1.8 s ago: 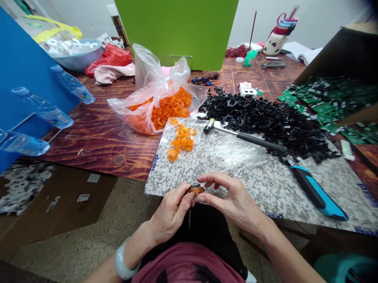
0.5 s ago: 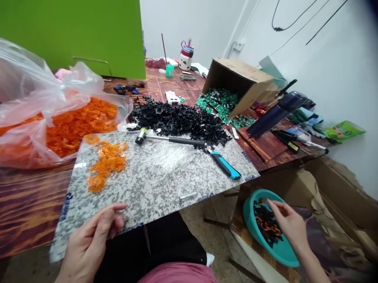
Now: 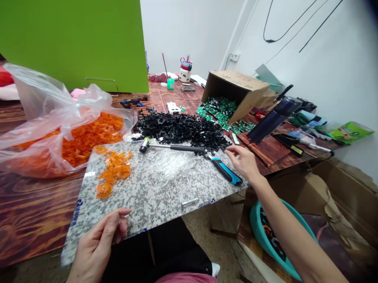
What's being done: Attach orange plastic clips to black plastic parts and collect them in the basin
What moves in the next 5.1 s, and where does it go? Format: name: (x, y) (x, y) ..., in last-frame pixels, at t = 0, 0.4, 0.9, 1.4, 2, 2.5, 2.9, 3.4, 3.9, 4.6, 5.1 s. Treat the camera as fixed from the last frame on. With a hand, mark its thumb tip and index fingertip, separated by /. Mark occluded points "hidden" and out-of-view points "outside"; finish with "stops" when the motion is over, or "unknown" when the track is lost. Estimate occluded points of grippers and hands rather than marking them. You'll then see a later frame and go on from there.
small black plastic part: hidden hidden (197, 159) (138, 208) (126, 209) (127, 205) (129, 205) (126, 207) (125, 211) (132, 223) (132, 234)
thin silvery pin: hidden hidden hidden hidden hidden (125, 212) (126, 213) (126, 216) (125, 220) (133, 225) (141, 227)
left hand: (121, 217)/(128, 214) (122, 217)/(129, 214) (146, 219)/(151, 203) (132, 214)/(142, 224) (119, 211)/(134, 205) (123, 211)/(135, 222) (125, 214)/(140, 213) (124, 213)/(138, 218) (120, 216)/(128, 231) (127, 228)/(124, 252) (130, 234)/(130, 261)
right hand: (228, 152)/(228, 151) (215, 145)/(214, 145) (197, 159)/(198, 163) (147, 188)/(145, 193) (155, 170)/(158, 171) (131, 214)/(127, 216) (134, 214)/(129, 219) (132, 220)/(125, 222) (132, 219)/(129, 216) (143, 221)/(135, 224) (140, 232)/(143, 231)

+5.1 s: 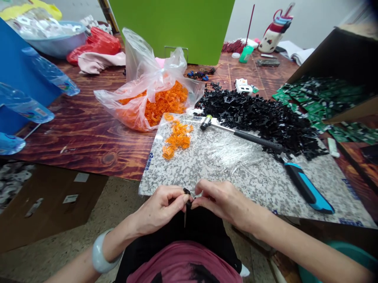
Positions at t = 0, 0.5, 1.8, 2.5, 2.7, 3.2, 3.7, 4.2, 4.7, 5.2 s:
small black plastic part: (189, 197) (190, 193) (192, 183) (191, 184) (191, 183) (188, 178) (189, 178) (191, 179) (193, 177) (190, 176)
left hand: (188, 196)/(184, 216) (184, 194)/(186, 207) (190, 185)/(192, 194) (188, 185)/(192, 195) (189, 185)/(192, 195) (186, 180)/(193, 183) (189, 180)/(191, 190) (185, 177)/(191, 181) (186, 176)/(192, 186) (189, 180)/(196, 186)
right hand: (196, 199)/(198, 199) (197, 201)/(197, 195) (196, 188)/(194, 184) (196, 187)/(194, 184) (195, 186)/(193, 184) (194, 185)/(195, 173) (194, 182)/(194, 186) (193, 181)/(196, 193) (194, 177)/(196, 188) (195, 178)/(192, 187)

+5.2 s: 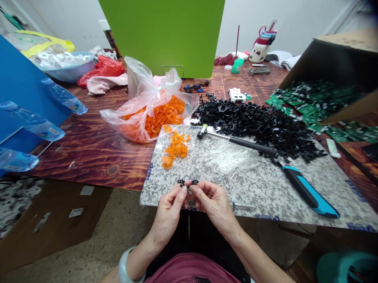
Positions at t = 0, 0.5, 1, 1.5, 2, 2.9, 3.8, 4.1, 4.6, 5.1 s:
small black plastic part: (188, 184) (186, 184) (189, 209) (181, 192) (175, 188) (172, 178) (188, 187) (189, 187) (189, 188) (186, 189)
orange plastic clip: hidden hidden hidden hidden hidden (189, 157) (191, 191) (191, 191) (191, 192) (187, 191)
left hand: (187, 189)/(194, 194) (185, 188)/(193, 192) (189, 199)/(193, 210) (183, 196)/(186, 205) (176, 192)/(181, 203) (169, 181)/(176, 185) (186, 193)/(193, 204) (186, 194)/(194, 204) (185, 196)/(194, 207) (186, 197)/(189, 208)
right hand: (191, 186)/(190, 195) (190, 188)/(191, 197) (189, 192)/(188, 193) (187, 192)/(184, 194) (178, 187)/(182, 196) (194, 151)/(190, 153) (199, 187)/(191, 184) (202, 190)/(192, 186) (201, 191)/(193, 191) (197, 194)/(190, 194)

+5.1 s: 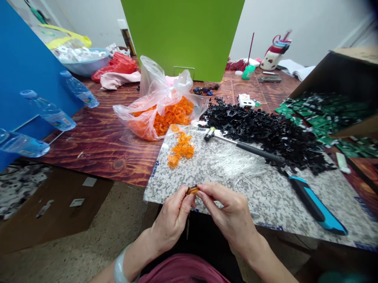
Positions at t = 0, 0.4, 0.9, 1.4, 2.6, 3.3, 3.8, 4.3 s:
small black plastic part: (192, 189) (192, 189) (194, 196) (194, 194) (201, 192) (334, 244) hidden hidden
orange plastic clip: (193, 191) (193, 191) (194, 199) (195, 194) (201, 195) (338, 247) hidden hidden
left hand: (191, 196)/(194, 208) (191, 196)/(193, 208) (192, 203)/(195, 215) (190, 192)/(196, 209) (197, 197)/(201, 202) (193, 194)/(196, 186) unknown
right hand: (203, 194)/(196, 193) (204, 194)/(196, 193) (200, 200)/(197, 200) (200, 192)/(199, 197) (205, 197)/(203, 195) (361, 261)/(346, 254) (350, 187)/(342, 185) (344, 162)/(329, 171)

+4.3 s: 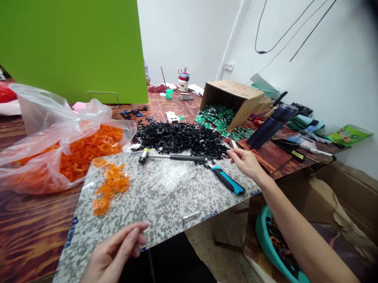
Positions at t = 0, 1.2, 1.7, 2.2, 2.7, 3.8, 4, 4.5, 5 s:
small black plastic part: hidden (153, 221) (145, 218) (144, 218) (145, 217) (146, 227) (146, 228) (144, 237) (145, 242)
thin silvery pin: hidden hidden (140, 223) (141, 226) hidden (149, 227) (149, 228) (148, 235) (147, 243)
left hand: (138, 235)/(145, 227) (148, 222)/(159, 219) (140, 222)/(151, 236) (138, 226)/(147, 240) (143, 223)/(155, 225) (144, 232)/(141, 256) (143, 234)/(141, 257) (143, 237)/(142, 264) (141, 242)/(149, 258)
right hand: (229, 152)/(228, 159) (183, 175)/(183, 177) (149, 231)/(144, 233) (150, 230)/(145, 236) (150, 230)/(147, 237) (161, 227)/(156, 230) (162, 229)/(158, 231) (151, 244)/(165, 236) (154, 247)/(169, 241)

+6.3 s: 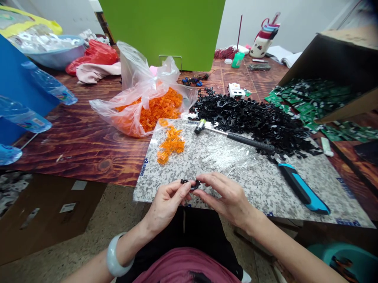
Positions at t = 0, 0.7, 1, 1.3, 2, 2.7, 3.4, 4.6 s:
small black plastic part: (191, 185) (188, 177) (188, 175) (188, 175) (189, 182) (191, 193) (194, 185) (194, 178)
thin silvery pin: hidden hidden hidden hidden hidden (195, 193) (194, 188) (189, 174)
left hand: (190, 185)/(196, 193) (187, 180)/(193, 193) (187, 179)/(191, 194) (187, 180)/(193, 189) (190, 185)/(191, 198) (191, 193)/(188, 211) (193, 190)/(194, 196) (192, 180)/(191, 188)
right hand: (199, 192)/(197, 183) (198, 186)/(197, 183) (196, 189)/(189, 185) (195, 191)/(186, 185) (198, 186)/(202, 190) (195, 200)/(198, 196) (193, 195)/(199, 203) (202, 173)/(201, 176)

